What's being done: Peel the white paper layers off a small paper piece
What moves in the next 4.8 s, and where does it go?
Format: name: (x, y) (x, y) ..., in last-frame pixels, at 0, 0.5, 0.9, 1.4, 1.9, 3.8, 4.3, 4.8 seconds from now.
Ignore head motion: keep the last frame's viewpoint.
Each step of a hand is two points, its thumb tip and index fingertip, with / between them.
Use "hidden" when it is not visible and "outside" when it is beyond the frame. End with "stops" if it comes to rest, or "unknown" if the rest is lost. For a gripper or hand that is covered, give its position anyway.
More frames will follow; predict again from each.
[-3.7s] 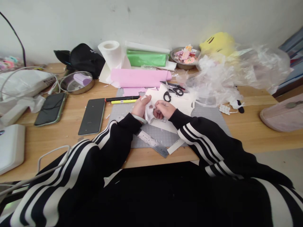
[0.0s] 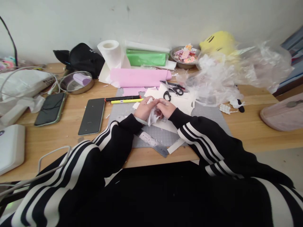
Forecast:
left hand: (160, 100)/(155, 104) (158, 99)/(153, 103) (156, 97)/(152, 102) (160, 100)/(155, 104) (158, 100)/(154, 104) (155, 97)/(151, 103) (156, 98)/(151, 103) (150, 95)/(149, 98)

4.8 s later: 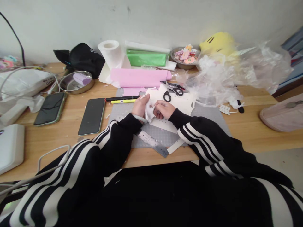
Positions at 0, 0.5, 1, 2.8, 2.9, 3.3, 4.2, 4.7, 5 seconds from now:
small paper piece: (153, 106) (154, 106) (155, 105) (153, 106) (152, 107) (156, 104) (153, 105) (153, 106) (161, 102)
right hand: (155, 108)/(155, 109) (155, 108)/(155, 109) (154, 108)/(155, 109) (155, 109)/(155, 109) (155, 109)/(155, 109) (155, 108)/(155, 109) (154, 103)/(156, 110) (152, 107)/(155, 108) (164, 98)/(163, 103)

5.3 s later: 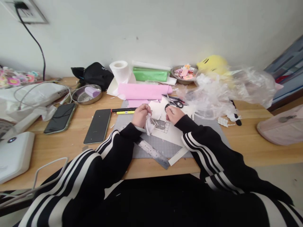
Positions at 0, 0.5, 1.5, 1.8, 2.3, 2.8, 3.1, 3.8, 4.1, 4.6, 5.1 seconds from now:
crumpled white tissue: (149, 124) (149, 129) (150, 131) (151, 131) (152, 131) (154, 121) (152, 122) (151, 124) (151, 127) stops
small paper piece: (165, 112) (162, 113) (162, 114) (161, 113) (162, 113) (163, 112) (161, 112) (159, 113) (157, 115) stops
left hand: (148, 114)/(149, 112) (155, 121)/(154, 118) (160, 118)/(158, 120) (159, 117)/(157, 119) (160, 118)/(158, 120) (159, 113)/(157, 114) (159, 112)/(158, 113) (158, 112)/(158, 113) (157, 111)/(156, 114) (156, 113)/(154, 111) (157, 112)/(154, 114)
right hand: (166, 109)/(167, 116) (165, 113)/(161, 114) (161, 118)/(161, 113) (161, 117)/(160, 111) (161, 117)/(159, 111) (160, 116)/(159, 114) (159, 116)/(159, 114) (157, 113)/(161, 118) (157, 115)/(160, 119) (155, 123)/(155, 118) (158, 119)/(156, 121)

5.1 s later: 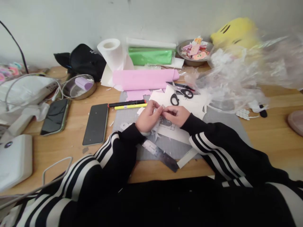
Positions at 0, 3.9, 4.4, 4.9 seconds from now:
crumpled white tissue: (156, 127) (157, 133) (158, 133) (155, 128)
left hand: (161, 107)/(159, 108) (166, 113)/(166, 116) (166, 113)/(166, 116) (158, 109)/(158, 109)

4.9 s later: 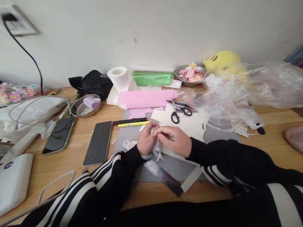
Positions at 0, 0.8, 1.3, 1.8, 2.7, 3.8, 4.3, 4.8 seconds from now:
crumpled white tissue: (157, 148) (160, 145) (159, 143) (158, 141) (159, 143) (154, 138) (158, 141) (155, 139)
left hand: (159, 128)/(160, 128) (157, 127)/(158, 123) (168, 132)/(163, 131) (165, 128)/(160, 130) (166, 129)/(162, 131) (162, 125)/(157, 128) (166, 129)/(161, 130) (162, 126)/(158, 128)
right hand: (158, 137)/(152, 139) (156, 142)/(161, 136) (163, 130)/(165, 135) (160, 130)/(164, 134) (167, 137)/(166, 135) (167, 137)/(168, 134) (167, 138)/(164, 136) (166, 137)/(164, 135)

